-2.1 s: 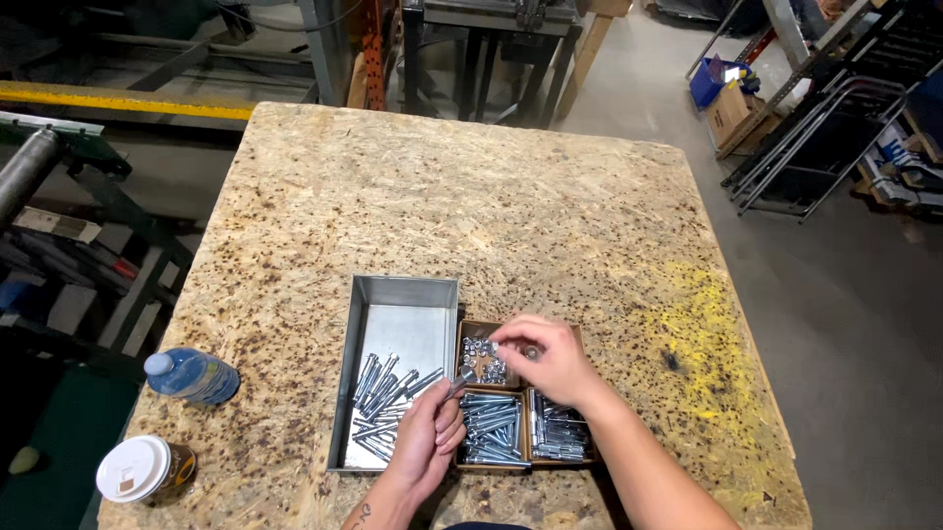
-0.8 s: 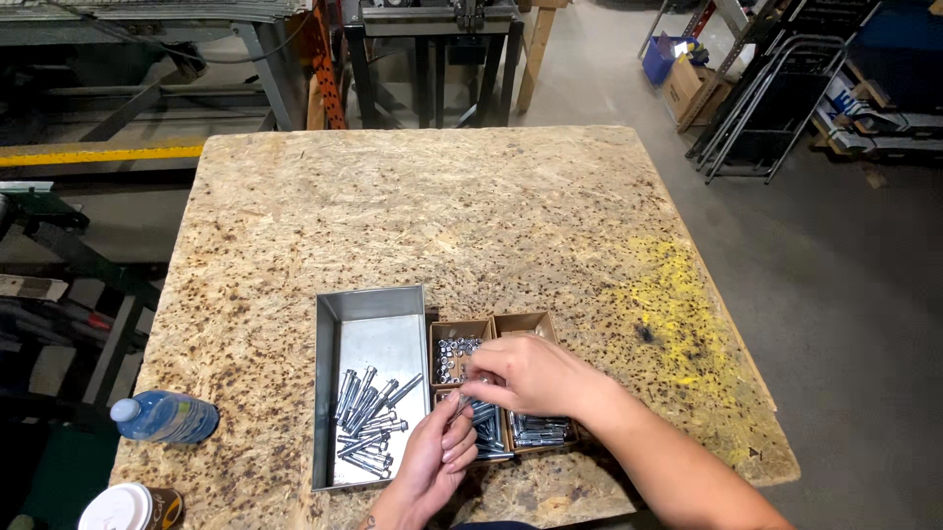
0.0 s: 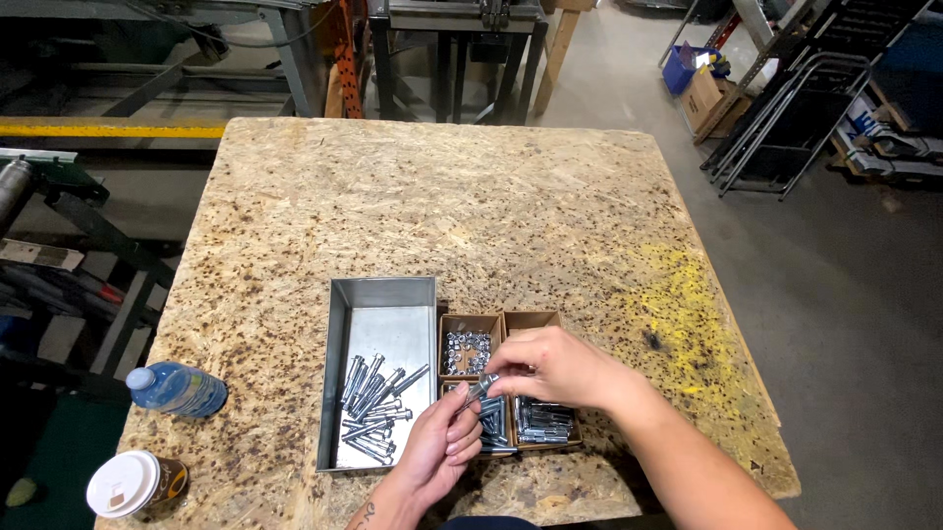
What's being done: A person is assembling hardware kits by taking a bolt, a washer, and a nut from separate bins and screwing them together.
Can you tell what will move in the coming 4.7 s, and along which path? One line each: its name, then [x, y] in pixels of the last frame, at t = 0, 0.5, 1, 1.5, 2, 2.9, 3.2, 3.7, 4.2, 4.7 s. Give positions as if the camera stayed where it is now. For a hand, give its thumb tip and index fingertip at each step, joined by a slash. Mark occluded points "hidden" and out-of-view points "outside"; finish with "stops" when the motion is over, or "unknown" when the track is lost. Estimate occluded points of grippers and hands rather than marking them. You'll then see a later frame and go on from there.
steel anchor sleeve: hidden hidden hidden hidden hidden hidden hidden [546, 433] [542, 432] [547, 389]
left hand: [467, 385]/[479, 409] [474, 386]/[487, 411] [474, 385]/[489, 409] [465, 378]/[478, 400] [464, 380]/[475, 403] [383, 384]/[383, 387] [355, 405]/[375, 391] [464, 436]/[457, 418] [461, 442]/[451, 426] [455, 440]/[453, 440]
right hand: [491, 397]/[487, 376] [482, 382]/[527, 393] [487, 378]/[526, 388] [508, 406]/[492, 351] [501, 413]/[485, 370] [525, 412]/[538, 409] [548, 421]/[540, 414] [558, 445]/[560, 431] [560, 442]/[554, 433] [559, 401]/[558, 382]

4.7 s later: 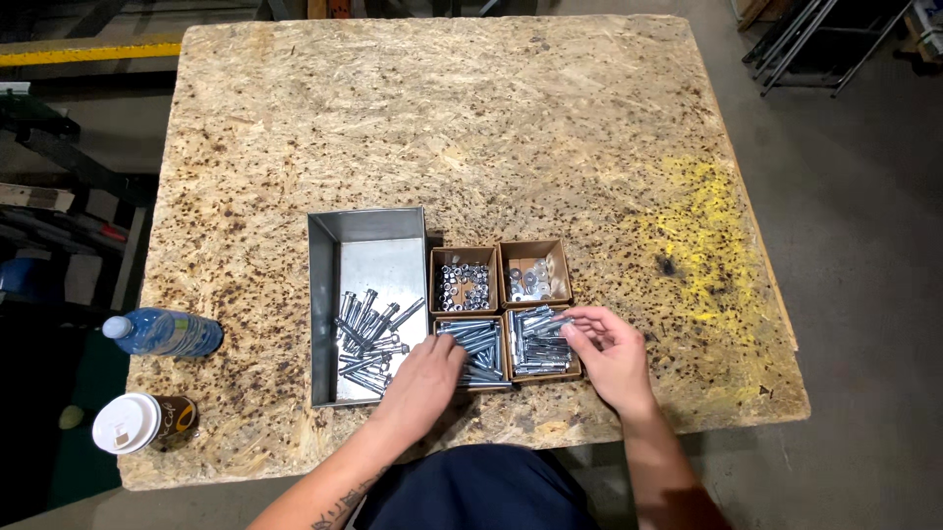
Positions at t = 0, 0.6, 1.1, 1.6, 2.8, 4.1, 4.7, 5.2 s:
steel bolt: hidden [480, 321] [465, 341] [447, 344] [455, 314] [425, 317] [424, 317] [454, 318]
steel anchor sleeve: [550, 322] [540, 304] [481, 334] [454, 340] [462, 307] [429, 312] [428, 312] [458, 315]
flat washer: hidden hidden hidden hidden [474, 296] [437, 304] [436, 304] [468, 308]
steel hex nut: hidden hidden hidden hidden hidden hidden [455, 274] [464, 306]
left hand: [456, 372]/[454, 372] [450, 330]/[460, 327] [456, 324]/[464, 349] [440, 326]/[448, 344] [434, 309]/[456, 326] [408, 309]/[432, 330] [408, 311]/[430, 329] [434, 306]/[455, 330]
right hand: [562, 334]/[561, 314] [556, 306]/[557, 291] [502, 324]/[497, 294] [528, 279]/[524, 271] [476, 300]/[477, 304] [466, 286]/[469, 286] [472, 289]/[468, 293] [469, 313]/[461, 304]

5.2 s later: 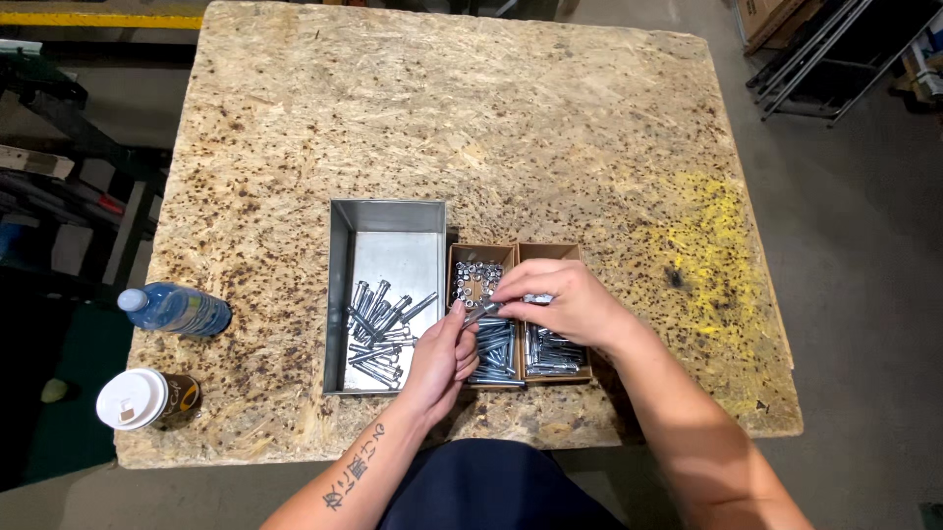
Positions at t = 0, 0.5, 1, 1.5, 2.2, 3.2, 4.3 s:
steel bolt: [474, 315] [482, 326] [494, 330] [494, 325] [488, 323] [498, 337] hidden
steel anchor sleeve: [479, 312] [485, 325] [497, 329] [497, 323] [491, 322] [504, 336] hidden
flat washer: [489, 306] [495, 310] [501, 313] [507, 317] [503, 317] hidden hidden
steel hex nut: [494, 303] [498, 315] [516, 322] [513, 314] [509, 316] hidden hidden
left hand: [455, 302]/[474, 327] [471, 312]/[483, 341] [485, 313]/[496, 344] [481, 308]/[495, 341] [475, 305]/[491, 338] [483, 325]/[496, 353] [387, 336]/[380, 337]
right hand: [498, 310]/[491, 301] [501, 329]/[496, 309] [506, 326]/[539, 325] [511, 341]/[515, 293] [525, 360]/[512, 283] [514, 311]/[542, 343] [571, 361]/[567, 357]

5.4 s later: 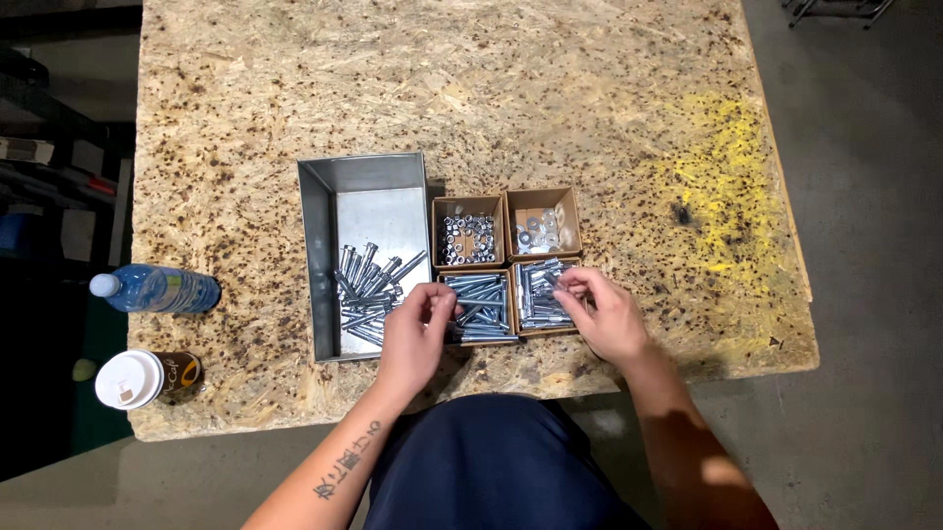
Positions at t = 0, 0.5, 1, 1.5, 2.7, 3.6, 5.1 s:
steel bolt: [454, 300] [481, 293] [489, 307] [447, 297] [445, 282] [408, 282] [462, 284]
steel anchor sleeve: [564, 289] [529, 296] [506, 305] [454, 294] [450, 275] [414, 276] [467, 280]
flat washer: hidden hidden hidden hidden [458, 265] [424, 266] [478, 272]
steel hex nut: hidden hidden hidden hidden hidden [439, 238] [476, 271]
left hand: [454, 303]/[455, 302] [448, 281]/[458, 282] [475, 290]/[497, 303] [438, 281]/[451, 300] [427, 271]/[452, 290] [383, 279]/[411, 295] [447, 266]/[465, 295]
right hand: [558, 297]/[559, 288] [528, 295]/[519, 288] [487, 299]/[488, 255] [532, 240]/[534, 227] [473, 270]/[467, 253] [450, 252]/[443, 239] [477, 284]/[485, 269]

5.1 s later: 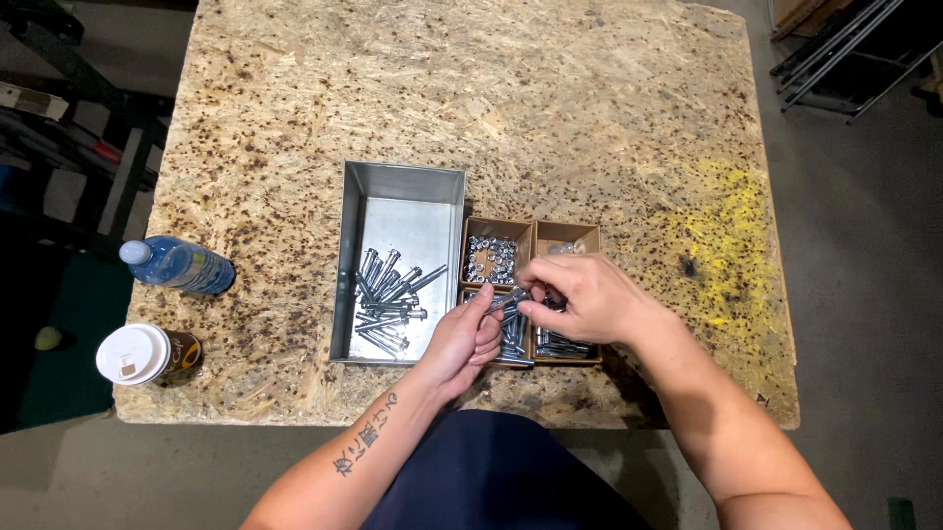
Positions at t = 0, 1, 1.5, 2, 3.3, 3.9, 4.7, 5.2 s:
steel anchor sleeve: hidden hidden hidden hidden hidden [554, 315] [558, 299] [532, 307]
left hand: [487, 284]/[501, 315] [487, 287]/[503, 317] [494, 292]/[507, 326] [496, 289]/[509, 324] [406, 305]/[402, 304] [477, 331]/[465, 319] [453, 296]/[461, 296] [483, 301]/[495, 303]
right hand: [523, 306]/[531, 293] [539, 294]/[526, 279] [543, 303]/[534, 296] [535, 314]/[562, 315] [556, 339]/[560, 335] [548, 336]/[560, 334] [587, 302]/[578, 293] [562, 310]/[556, 298]

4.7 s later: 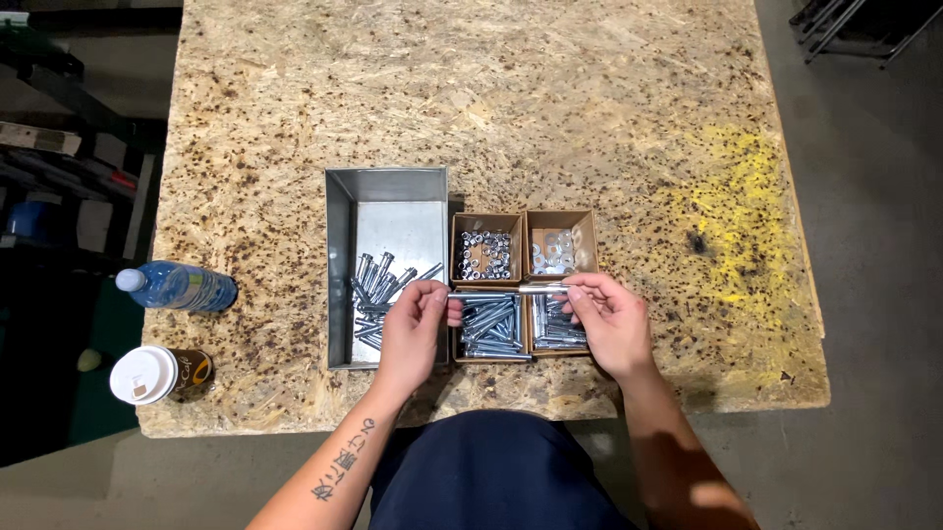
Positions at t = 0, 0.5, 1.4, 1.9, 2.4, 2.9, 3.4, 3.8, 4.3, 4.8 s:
steel bolt: [477, 296] [488, 301] [458, 312] [465, 292] [473, 291] [430, 287] [425, 298] [432, 293] [450, 289] [476, 299]
steel anchor sleeve: [544, 289] [517, 299] [466, 304] [472, 286] [480, 284] [436, 281] [431, 292] [437, 288] [455, 283] [482, 295]
flat washer: hidden hidden hidden [529, 235] [488, 276] [443, 274] [438, 283] [445, 280] [462, 274] hidden
steel hex nut: hidden hidden hidden hidden hidden hidden hidden hidden [462, 267] [491, 285]
left hand: [438, 294]/[447, 293] [468, 296]/[481, 298] [445, 298]/[459, 328] [450, 281]/[464, 314] [453, 279]/[470, 311] [413, 277]/[432, 310] [404, 289]/[427, 319] [411, 286]/[432, 316] [424, 284]/[444, 314] [458, 284]/[470, 320]
right hand: [574, 290]/[565, 281] [547, 300]/[540, 288] [537, 246]/[539, 248] [533, 245]/[532, 237] [493, 280]/[489, 279] [493, 257]/[488, 253] [490, 248]/[492, 254] [489, 259]/[492, 263] [468, 273]/[465, 254] [490, 293]/[494, 279]

